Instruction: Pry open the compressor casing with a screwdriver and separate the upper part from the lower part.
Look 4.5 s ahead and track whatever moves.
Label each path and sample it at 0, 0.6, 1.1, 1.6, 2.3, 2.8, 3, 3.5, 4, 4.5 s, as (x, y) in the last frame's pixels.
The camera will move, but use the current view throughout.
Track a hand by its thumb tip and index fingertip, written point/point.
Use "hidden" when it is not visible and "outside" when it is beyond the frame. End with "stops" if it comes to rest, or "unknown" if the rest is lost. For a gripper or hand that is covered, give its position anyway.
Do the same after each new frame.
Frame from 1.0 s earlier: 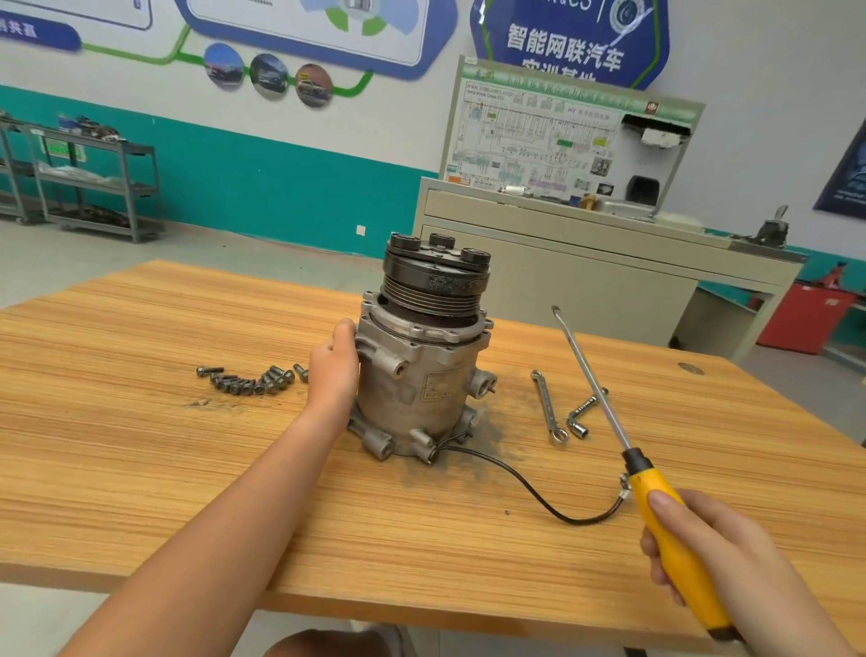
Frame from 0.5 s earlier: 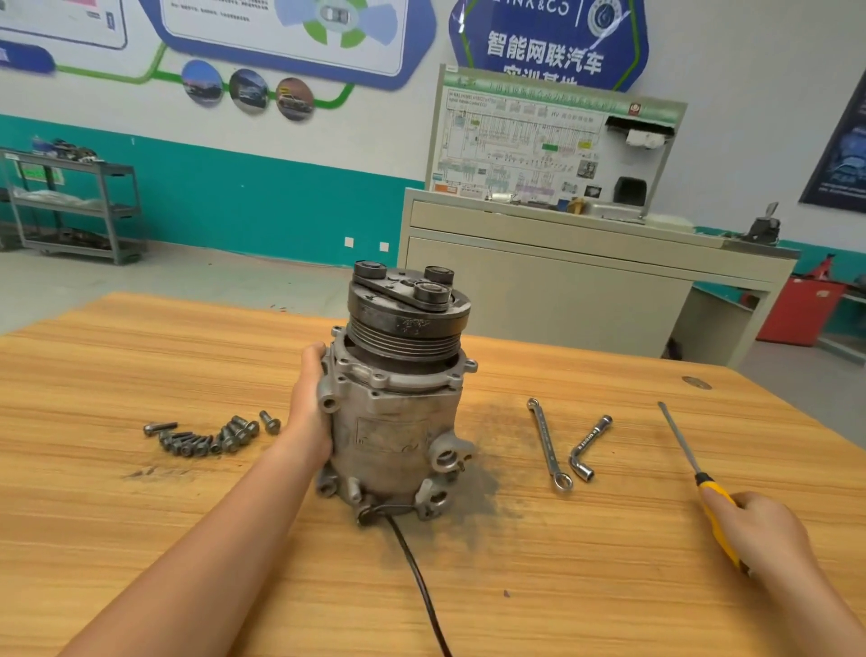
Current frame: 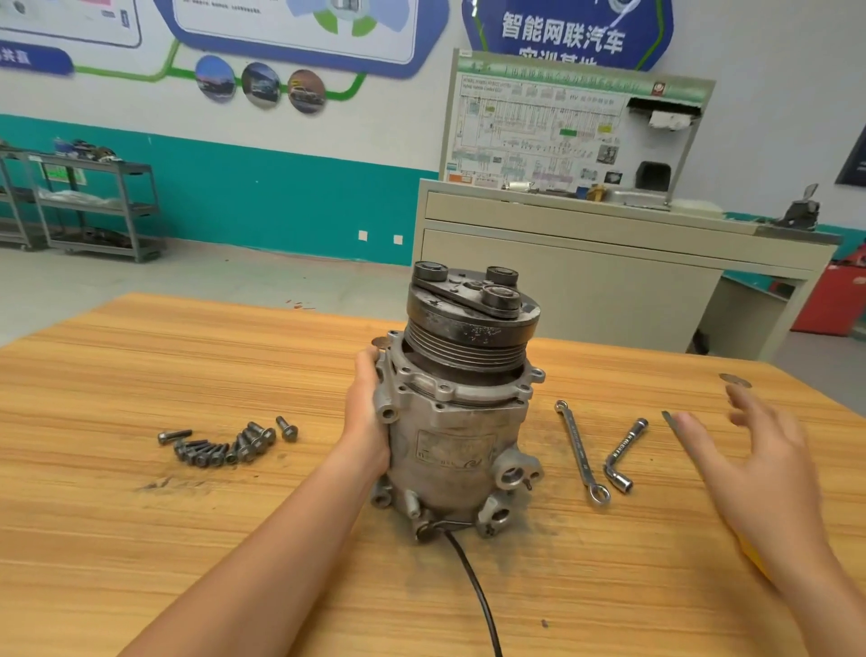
compressor upper part with black pulley: (468, 335) (481, 335) (478, 333) (482, 319) (474, 294) (358, 333) (257, 431) (252, 507) (267, 475) (269, 464)
gray compressor lower casing: (451, 458) (462, 444) stops
left hand: (378, 343)/(415, 363) (483, 354)/(449, 249) (481, 350)/(455, 263) (491, 337)/(462, 236) (471, 264)/(470, 246) (342, 284)/(362, 253) (208, 403)/(281, 341) (206, 513)/(280, 435) (238, 447)/(298, 420) (292, 340)/(323, 355)
right hand: (671, 414)/(721, 384) (481, 363)/(513, 278) (476, 364)/(508, 280) (478, 357)/(514, 255) (487, 275)/(494, 230) (336, 302)/(384, 236) (222, 410)/(297, 330) (206, 484)/(324, 402) (282, 386)/(339, 329) (232, 415)/(286, 357)

